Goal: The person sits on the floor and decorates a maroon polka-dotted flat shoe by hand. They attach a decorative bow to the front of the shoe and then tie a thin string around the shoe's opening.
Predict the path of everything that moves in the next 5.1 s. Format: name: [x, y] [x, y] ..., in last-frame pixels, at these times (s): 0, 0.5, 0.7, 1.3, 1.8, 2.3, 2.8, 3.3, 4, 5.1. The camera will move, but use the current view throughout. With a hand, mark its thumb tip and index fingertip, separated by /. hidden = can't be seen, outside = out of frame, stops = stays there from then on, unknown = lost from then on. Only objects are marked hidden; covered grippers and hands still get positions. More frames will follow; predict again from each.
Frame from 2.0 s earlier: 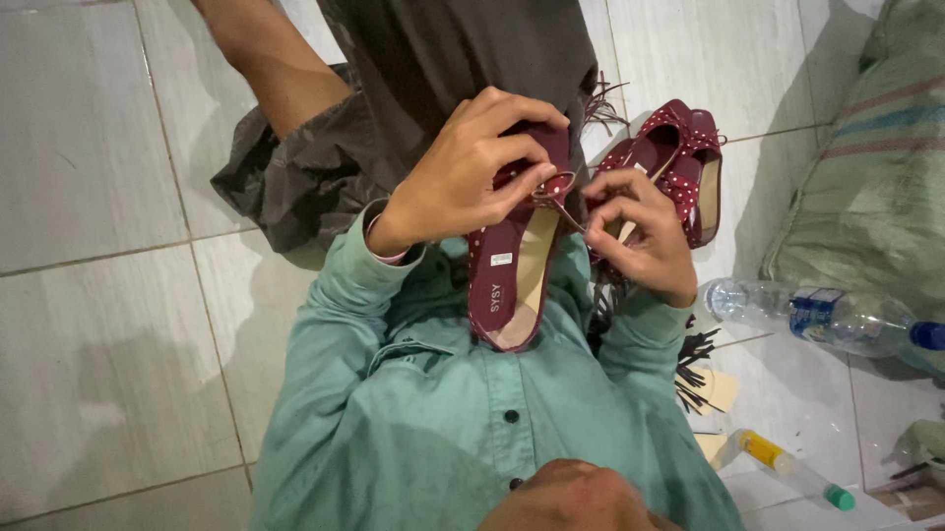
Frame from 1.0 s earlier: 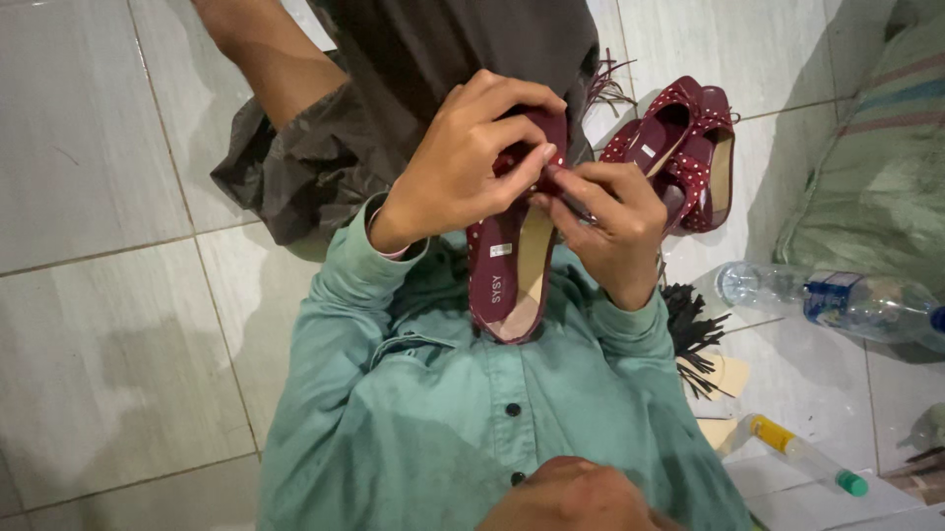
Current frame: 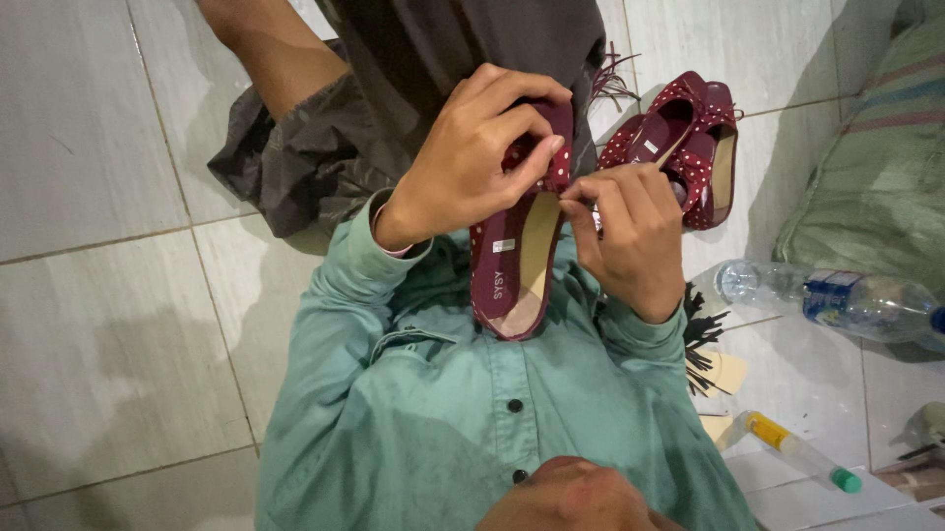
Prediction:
thin maroon string: [555, 192] [552, 189] [558, 192] [557, 169] [561, 171] [561, 172] [565, 152] [566, 162] [554, 154] [560, 162]
left hand: [552, 143]/[540, 137] [555, 132]/[535, 124] [550, 139]/[536, 118] [540, 185]/[531, 160] [548, 181]/[537, 156] [542, 179]/[535, 158] [552, 178]/[542, 158] [550, 176]/[540, 162] stops
right hand: [567, 200]/[580, 193] [565, 201]/[575, 193] [575, 195]/[587, 190] [584, 184]/[598, 173] [581, 174]/[595, 167] [575, 175]/[583, 173] [597, 159]/[609, 136] [605, 164]/[641, 143] [623, 158]/[629, 136] [615, 205]/[609, 199]

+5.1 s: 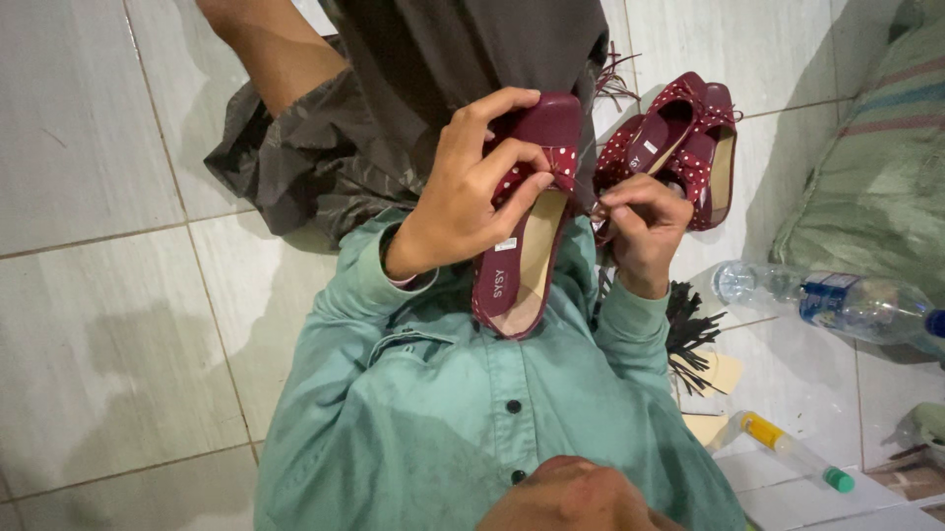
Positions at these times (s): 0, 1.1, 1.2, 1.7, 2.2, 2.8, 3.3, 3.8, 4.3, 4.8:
left hand: [546, 180]/[537, 167] [495, 172]/[502, 155] [492, 171]/[500, 157] [452, 173]/[479, 163] [489, 211]/[500, 189] [499, 191]/[526, 160] [484, 201]/[509, 178] [442, 201]/[483, 178] [448, 213]/[485, 203] [438, 223]/[499, 206]
right hand: [613, 205]/[607, 199] [578, 209]/[626, 150] [571, 203]/[618, 172] [573, 179]/[586, 178] [568, 172]/[584, 172] [565, 186]/[582, 182] [565, 178]/[591, 159] [569, 180]/[594, 154] [574, 183]/[583, 170] [578, 180]/[590, 176]

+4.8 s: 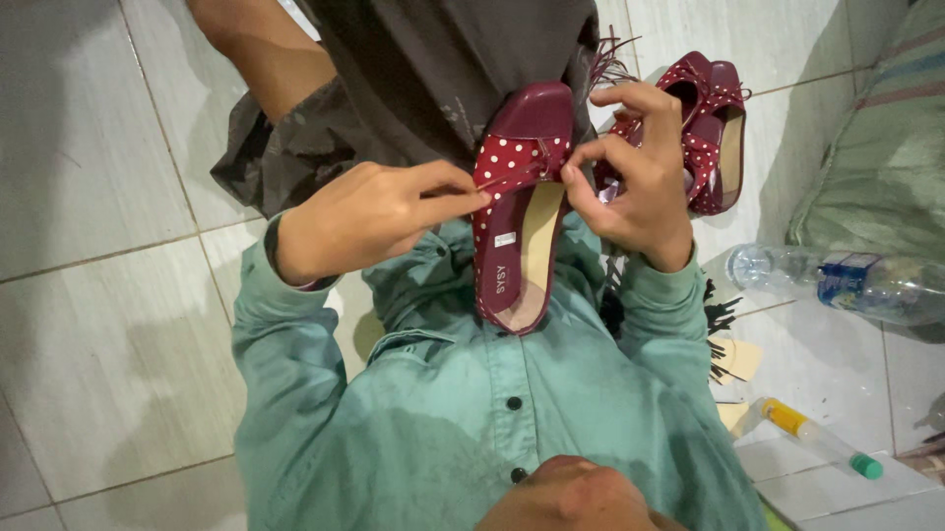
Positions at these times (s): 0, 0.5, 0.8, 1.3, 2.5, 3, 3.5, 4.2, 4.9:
left hand: [429, 220]/[488, 201] [452, 214]/[492, 193] [473, 197]/[497, 177] [496, 196]/[524, 165] [536, 183]/[551, 138] [527, 184]/[531, 147] [516, 167]/[514, 150] [526, 155]/[528, 127] [537, 156]/[522, 142]
right hand: [572, 170]/[583, 165] [565, 174]/[575, 165] [567, 174]/[576, 163] [565, 171]/[575, 162] [570, 151]/[568, 129] [566, 144]/[568, 130] [568, 141]/[573, 125] [579, 167]/[591, 153] [558, 179]/[566, 170]

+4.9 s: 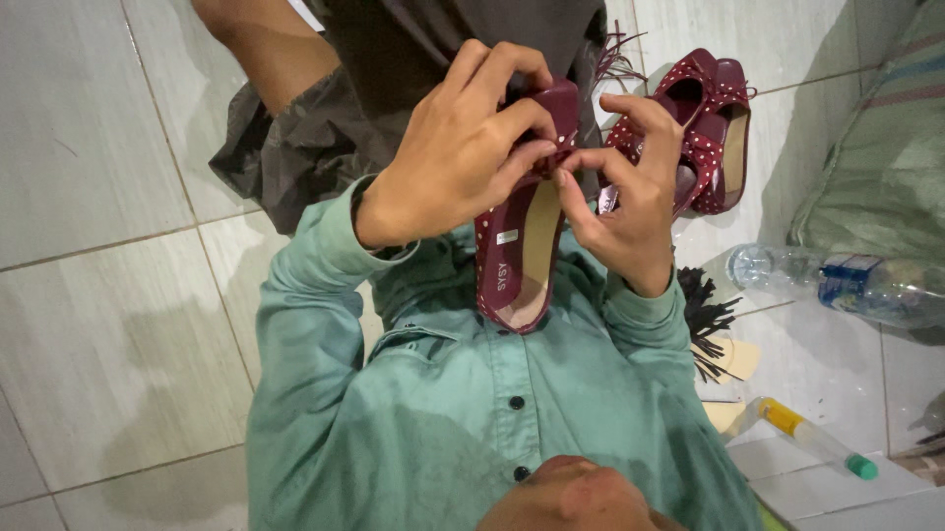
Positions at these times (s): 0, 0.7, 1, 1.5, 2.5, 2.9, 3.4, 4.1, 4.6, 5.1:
left hand: [545, 151]/[531, 136] [534, 145]/[525, 125] [541, 148]/[528, 131] [530, 140]/[512, 127] [529, 178]/[536, 158] [526, 160]/[537, 142] [538, 150]/[530, 141] [540, 162]/[548, 136] stops

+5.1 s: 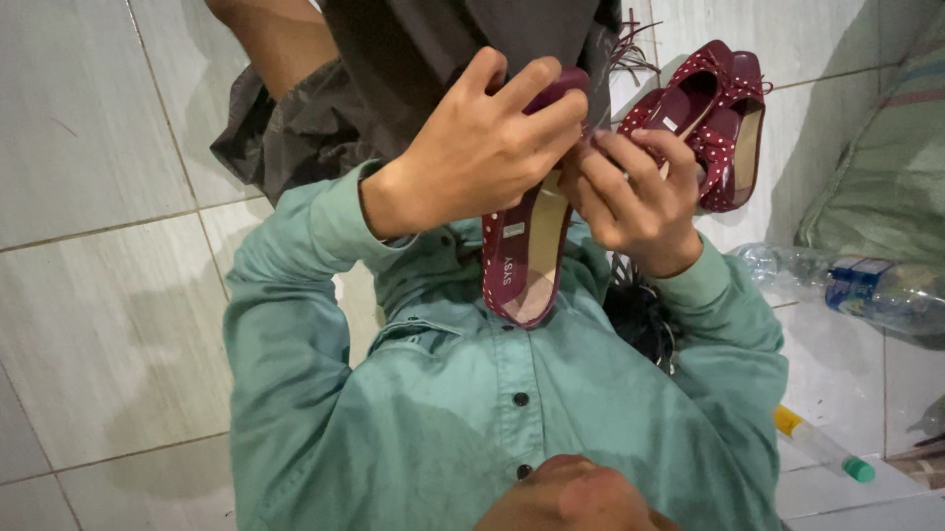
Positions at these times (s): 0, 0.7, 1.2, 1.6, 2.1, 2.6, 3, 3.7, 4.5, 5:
thin maroon string: hidden [568, 145] [563, 148] [567, 140] [569, 136] [569, 137] [566, 139] [559, 143] [547, 141] [546, 140]
left hand: [543, 145]/[551, 119] [513, 145]/[533, 130] [518, 149]/[525, 134] [530, 152]/[525, 137] [539, 149]/[540, 125] [542, 145]/[550, 113] [544, 134]/[526, 133] [531, 132]/[535, 98] [532, 125]/[515, 118] [521, 125]/[511, 111]
right hand: [574, 157]/[584, 163] [580, 173]/[582, 161] [576, 165]/[588, 162] [573, 166]/[587, 159] [569, 162]/[581, 155] [571, 163]/[581, 158] [574, 157]/[581, 143] [592, 168]/[595, 156] [559, 160]/[572, 156] [556, 164]/[569, 162]

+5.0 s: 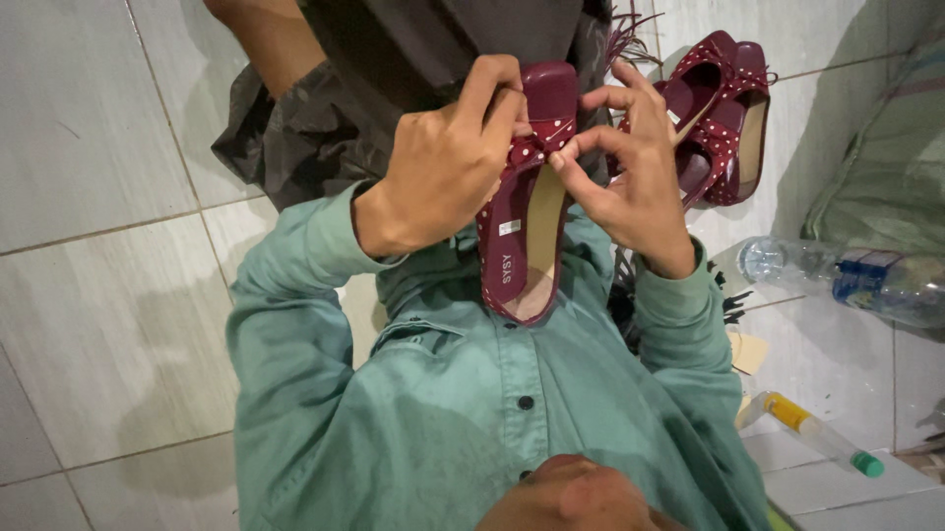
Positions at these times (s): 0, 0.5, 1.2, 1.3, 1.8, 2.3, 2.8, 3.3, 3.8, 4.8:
left hand: [520, 125]/[509, 111] [515, 123]/[492, 104] [540, 136]/[520, 124] [540, 129]/[522, 120] [529, 172]/[528, 148] [531, 154]/[526, 141] [509, 145]/[506, 137] [525, 152]/[523, 130] [522, 151]/[521, 133] [510, 153]/[514, 134]
right hand: [557, 163]/[570, 162] [595, 154]/[600, 150] [565, 160]/[578, 157] [566, 164]/[578, 161] [633, 125]/[625, 120] [577, 97]/[572, 66] [548, 84]/[538, 55] [552, 142]/[559, 109] [553, 148]/[569, 138] [625, 116]/[623, 109]

